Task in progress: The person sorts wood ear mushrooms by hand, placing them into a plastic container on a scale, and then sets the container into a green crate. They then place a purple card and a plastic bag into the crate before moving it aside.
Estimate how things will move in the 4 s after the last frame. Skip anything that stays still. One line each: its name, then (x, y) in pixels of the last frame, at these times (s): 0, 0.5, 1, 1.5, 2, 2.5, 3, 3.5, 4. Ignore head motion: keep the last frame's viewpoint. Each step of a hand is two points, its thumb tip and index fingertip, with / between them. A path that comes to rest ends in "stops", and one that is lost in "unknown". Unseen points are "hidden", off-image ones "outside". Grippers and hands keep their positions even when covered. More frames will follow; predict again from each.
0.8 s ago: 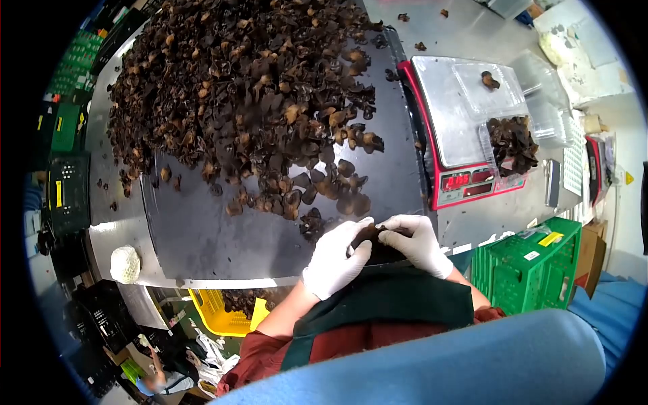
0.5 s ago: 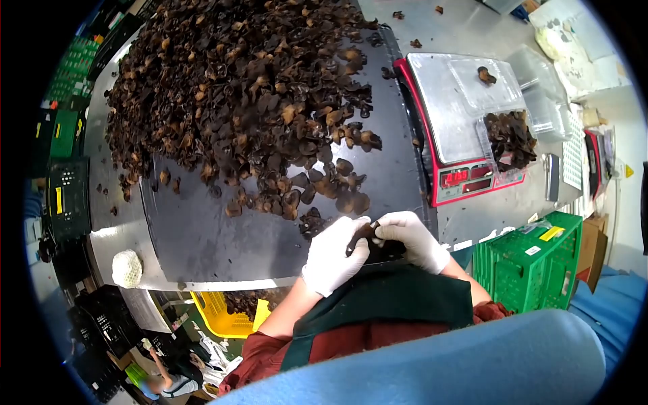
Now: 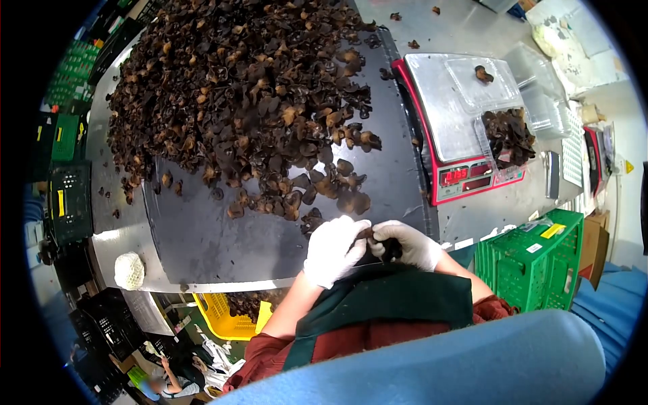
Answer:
large wood ear mushroom: (377, 244) (330, 259) (415, 225) (532, 157) hidden hidden hidden hidden hidden
clear plastic clamshell container of mushrooms: (501, 123) (501, 123) (501, 123) (501, 123) (501, 123) (481, 126) (475, 120) (464, 115) (471, 130)
left hand: (361, 239)/(365, 222) (313, 266)/(316, 233) (365, 243)/(367, 212) (380, 229)/(384, 203) (336, 180)/(350, 171) (464, 165)/(447, 118) (459, 137)/(454, 72) (457, 139)/(451, 87) (424, 108)/(425, 97)
right hand: (379, 236)/(378, 247) (337, 239)/(328, 226) (437, 218)/(431, 208) (480, 167)/(480, 158) (497, 159)/(498, 144) (522, 156)/(522, 142) (507, 155)/(511, 132) (510, 81)/(508, 75) (514, 155)/(519, 140)

